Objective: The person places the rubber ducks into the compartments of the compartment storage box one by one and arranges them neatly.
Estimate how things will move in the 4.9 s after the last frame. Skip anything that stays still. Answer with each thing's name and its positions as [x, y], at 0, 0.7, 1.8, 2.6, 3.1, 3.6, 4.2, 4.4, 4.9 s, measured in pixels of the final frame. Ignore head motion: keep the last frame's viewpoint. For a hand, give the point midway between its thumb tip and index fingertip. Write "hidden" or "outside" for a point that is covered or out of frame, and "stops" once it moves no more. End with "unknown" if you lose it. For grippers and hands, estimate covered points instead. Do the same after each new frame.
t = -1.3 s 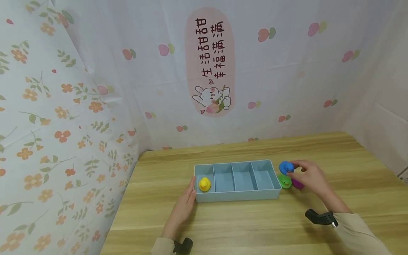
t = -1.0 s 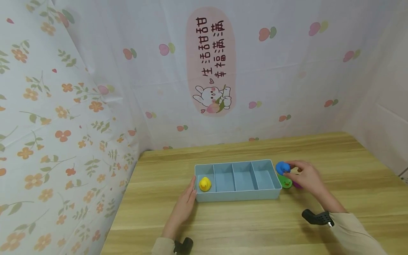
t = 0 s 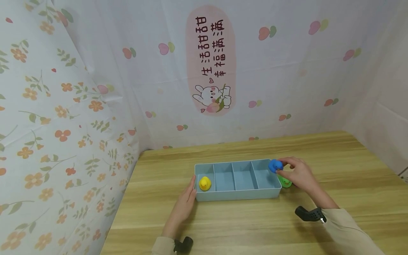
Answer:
blue rubber duck: [275, 166] [266, 167] [248, 168] [230, 171] [224, 174] [223, 178] [223, 180] stops
right hand: [280, 167] [270, 168] [252, 168] [232, 173] [226, 175] [224, 178] [224, 180] [225, 181] [228, 181]

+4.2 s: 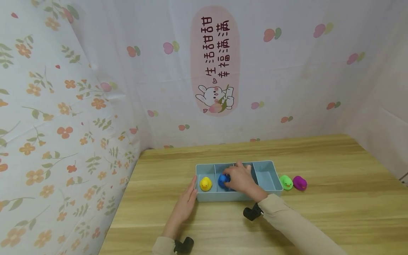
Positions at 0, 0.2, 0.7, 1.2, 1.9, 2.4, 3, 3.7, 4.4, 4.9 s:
right hand: [225, 181] [226, 182] [229, 182] [228, 180] [231, 176] [240, 173] [253, 170] [272, 171] [291, 174] [301, 179]

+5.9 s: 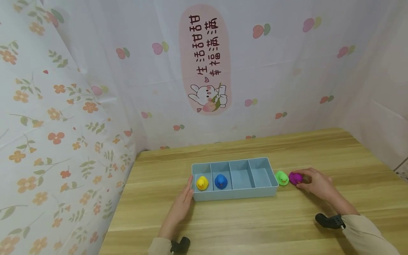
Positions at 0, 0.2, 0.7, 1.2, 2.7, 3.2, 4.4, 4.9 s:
purple rubber duck: [296, 178] [296, 178] [296, 175] [298, 171] [284, 164] [274, 163] [249, 166] [242, 171]
right hand: [298, 180] [298, 179] [299, 177] [300, 172] [286, 166] [275, 164] [251, 168] [245, 173]

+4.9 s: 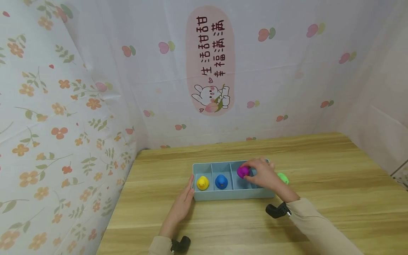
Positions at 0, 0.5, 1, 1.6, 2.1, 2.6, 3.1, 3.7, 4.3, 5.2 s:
purple rubber duck: [244, 171] [241, 177] stops
right hand: [245, 174] [243, 180] [242, 180] [243, 181] [244, 179] [247, 173] [258, 170] [278, 171] [282, 178] [284, 182]

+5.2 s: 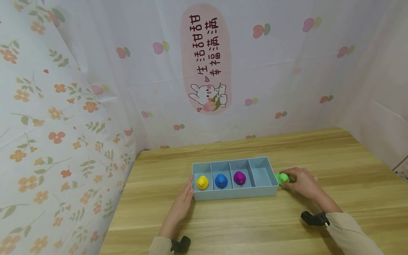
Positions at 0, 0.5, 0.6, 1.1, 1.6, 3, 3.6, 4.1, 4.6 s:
green rubber duck: [283, 178] [282, 175] [282, 174] [282, 166] [279, 164] [262, 168] [260, 174] stops
right hand: [284, 180] [285, 176] [284, 175] [285, 167] [282, 164] [265, 169] [262, 177] stops

